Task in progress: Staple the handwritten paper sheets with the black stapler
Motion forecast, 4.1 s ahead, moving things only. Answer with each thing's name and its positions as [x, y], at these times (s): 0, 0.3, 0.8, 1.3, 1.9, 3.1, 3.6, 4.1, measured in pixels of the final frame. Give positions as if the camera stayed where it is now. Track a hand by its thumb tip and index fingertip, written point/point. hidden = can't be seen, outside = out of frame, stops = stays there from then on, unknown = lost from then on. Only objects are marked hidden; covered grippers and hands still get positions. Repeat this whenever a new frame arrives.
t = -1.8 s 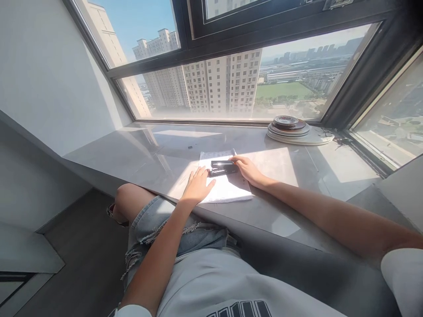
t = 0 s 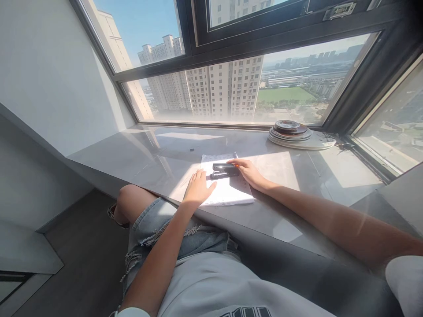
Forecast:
black stapler: [225, 171] [226, 171] [225, 170] [225, 170] [225, 170] [225, 164] [217, 177] [213, 177]
left hand: [215, 182]/[207, 171] [215, 182]/[208, 171] [215, 182]/[204, 167] [215, 182]/[206, 169] [215, 182]/[207, 171] [197, 167]/[191, 160] [199, 171]/[206, 172] unknown
right hand: [238, 170]/[227, 165] [237, 169]/[227, 165] [235, 168]/[227, 165] [237, 168]/[229, 166] [237, 168]/[230, 166] [234, 169]/[231, 165] [232, 183]/[219, 183] [231, 184]/[215, 185]

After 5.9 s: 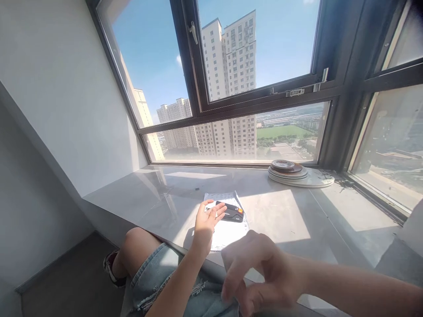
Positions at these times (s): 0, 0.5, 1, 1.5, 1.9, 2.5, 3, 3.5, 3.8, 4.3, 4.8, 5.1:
small strip of staples: [197, 188] [197, 188] [197, 188] [197, 188] [197, 188] [197, 188] [197, 188] hidden hidden hidden [213, 203] [211, 208]
left hand: [219, 207]/[214, 203] [226, 219]/[223, 208] [205, 212]/[208, 211] [202, 217]/[206, 215] [202, 217]/[206, 214] [202, 218]/[206, 215] [196, 198]/[197, 199] [198, 193]/[202, 192] [197, 197]/[199, 200] [201, 195]/[205, 196] [211, 205]/[216, 205] [211, 209]/[215, 208]
right hand: outside/[229, 315] [223, 222]/[218, 219] [253, 192]/[255, 196] [256, 194]/[255, 198] [259, 199]/[253, 198] [245, 201]/[241, 200] [235, 220]/[232, 212] [235, 220]/[234, 214] stops

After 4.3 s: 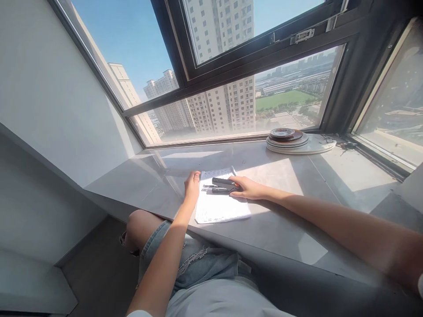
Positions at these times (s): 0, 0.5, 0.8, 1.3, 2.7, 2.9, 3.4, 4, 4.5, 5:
black stapler: [223, 186] [224, 185] [224, 186] [224, 187] [224, 187] [224, 186] [224, 186] [224, 188] [224, 187] [239, 179]
left hand: [196, 174]/[200, 174] [207, 182]/[212, 181] [208, 185]/[211, 184] [209, 187]/[212, 187] [209, 188]/[212, 187] [210, 188]/[212, 186] [204, 184]/[208, 184] [211, 189]/[214, 182] [211, 187]/[214, 186] [208, 188]/[213, 189]
right hand: [231, 194]/[231, 188] [231, 194]/[232, 188] [232, 195]/[232, 188] [231, 195]/[233, 189] [231, 195]/[229, 187] [231, 195]/[230, 188] [231, 194]/[233, 188] [231, 194]/[232, 189] [230, 192]/[225, 184] [247, 179]/[241, 177]

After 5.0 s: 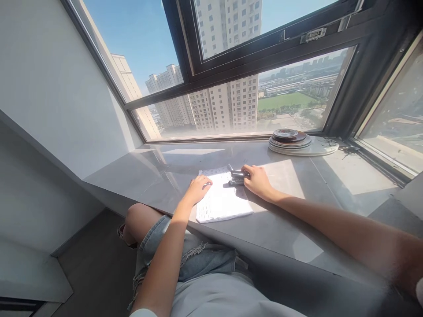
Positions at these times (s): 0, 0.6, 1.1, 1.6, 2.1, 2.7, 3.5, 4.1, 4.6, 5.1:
black stapler: [240, 178] [241, 179] [240, 179] [240, 178] [241, 178] [242, 177] [242, 177] [244, 177] [251, 174] [249, 173]
handwritten paper sheets: [221, 195] [213, 192] [214, 192] [217, 191] [219, 190] [224, 189] stops
left hand: [209, 185]/[213, 186] [228, 195]/[232, 189] [232, 200]/[238, 194] [236, 198]/[243, 189] [239, 198]/[245, 192] [241, 200]/[242, 193] [244, 200]/[246, 193] [244, 200]/[246, 191] [244, 200]/[245, 195] [243, 200]/[244, 190]
right hand: [248, 178]/[242, 175] [241, 175]/[238, 177] [239, 172]/[241, 179] [239, 173]/[241, 179] [239, 172]/[241, 179] [239, 172]/[241, 179] [237, 172]/[240, 180] [236, 175]/[239, 180] [233, 183]/[236, 182] [239, 170]/[242, 171]

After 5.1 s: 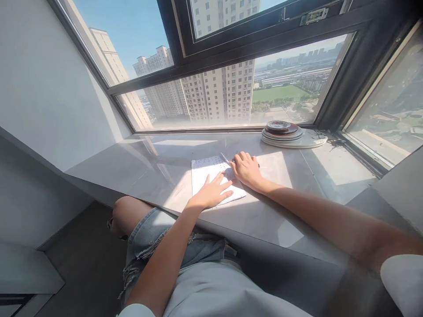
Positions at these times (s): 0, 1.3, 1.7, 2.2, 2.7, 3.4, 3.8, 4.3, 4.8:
black stapler: [241, 165] [219, 163] [212, 170] [255, 171] [224, 174] [192, 176] [198, 176] stops
handwritten paper sheets: [216, 180] [212, 183] [218, 188] [260, 190] [229, 190] [197, 191] [201, 193] [206, 194] [205, 195]
left hand: [233, 192]/[235, 182] [187, 178]/[185, 171] [179, 181]/[183, 173] [179, 182]/[184, 173] [179, 182]/[183, 172] [156, 179]/[161, 176] [162, 178]/[167, 176] [186, 183]/[190, 179] [188, 183]/[192, 179]
right hand: [231, 162]/[234, 163] [216, 161]/[219, 159] [210, 170]/[213, 169] [254, 148]/[251, 155] unknown

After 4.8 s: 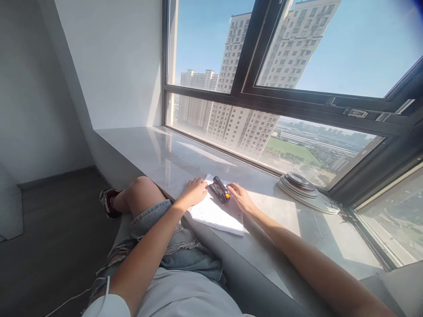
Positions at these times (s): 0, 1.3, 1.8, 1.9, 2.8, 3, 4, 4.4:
black stapler: [220, 190] [224, 190] [223, 189] [223, 190] [221, 196] [220, 196] [229, 196] [229, 197]
handwritten paper sheets: [215, 209] hidden [226, 207] stops
right hand: [227, 187]/[226, 191] [234, 193]/[230, 189] [228, 194]/[227, 190] [227, 197]/[228, 191] [232, 203]/[223, 199] [230, 203]/[220, 201] [227, 197]/[229, 188] [227, 201]/[223, 196]

